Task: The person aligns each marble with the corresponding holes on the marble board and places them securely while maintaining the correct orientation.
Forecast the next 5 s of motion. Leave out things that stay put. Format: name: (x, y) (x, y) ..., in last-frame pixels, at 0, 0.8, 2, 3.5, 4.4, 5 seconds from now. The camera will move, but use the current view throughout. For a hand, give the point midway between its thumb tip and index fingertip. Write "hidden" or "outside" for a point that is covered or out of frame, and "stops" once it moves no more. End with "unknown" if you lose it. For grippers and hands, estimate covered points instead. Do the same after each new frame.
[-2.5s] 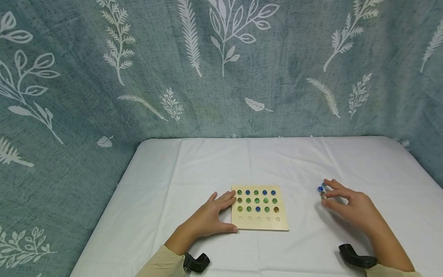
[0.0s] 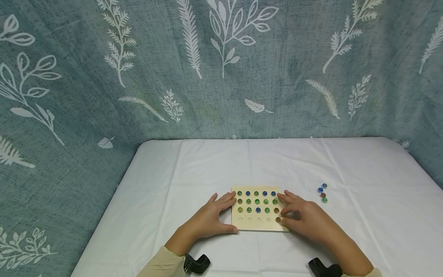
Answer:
green glass marble: (325, 200) hidden (324, 200) (278, 211) (269, 219) (268, 220)
right hand: (283, 216) (321, 191) (324, 197) (281, 211) (272, 219) (273, 220)

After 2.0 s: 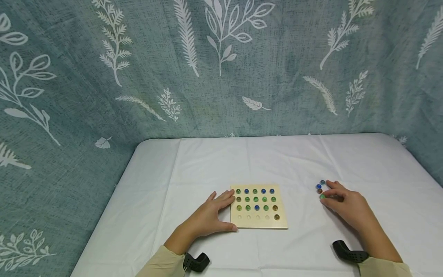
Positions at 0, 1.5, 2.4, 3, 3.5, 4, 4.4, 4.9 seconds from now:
green glass marble: (323, 197) (276, 209) (268, 217) stops
right hand: (322, 194) (279, 208) (270, 217) (272, 217) (290, 197) (320, 183) (320, 187) (320, 187)

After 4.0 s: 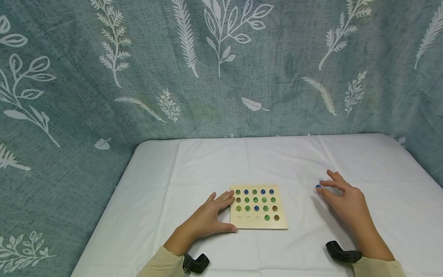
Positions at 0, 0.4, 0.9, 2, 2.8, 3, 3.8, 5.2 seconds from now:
reddish-brown glass marble: (319, 191) (319, 191) (319, 190) (319, 191) (319, 190) (314, 187) (266, 206) (258, 217)
right hand: (320, 183) (319, 187) (319, 187) (320, 188) (319, 187) (315, 184) (268, 206) (263, 213)

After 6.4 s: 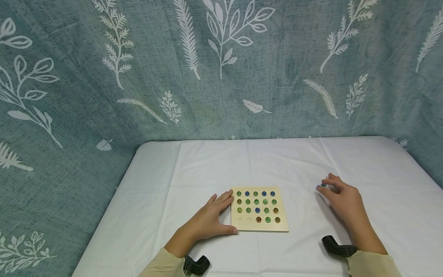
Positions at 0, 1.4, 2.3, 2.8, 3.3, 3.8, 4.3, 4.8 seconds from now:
teal glass marble: (323, 185) (325, 188) (326, 184) (293, 188) (258, 210) (251, 218) stops
right hand: (321, 181) (326, 185) (326, 181) (294, 186) (260, 209) (254, 217) (253, 217) (269, 201)

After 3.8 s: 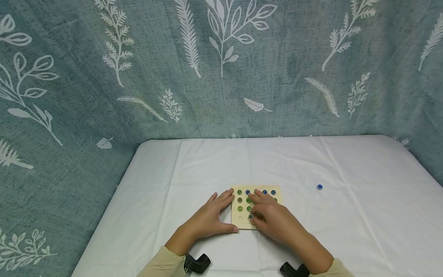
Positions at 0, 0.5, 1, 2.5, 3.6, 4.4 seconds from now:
blue glass marble: (320, 187) (320, 187) (320, 187) (318, 188) (281, 193) (241, 217)
right hand: (254, 216) (254, 216) (269, 200) (319, 184) (283, 192) (245, 216)

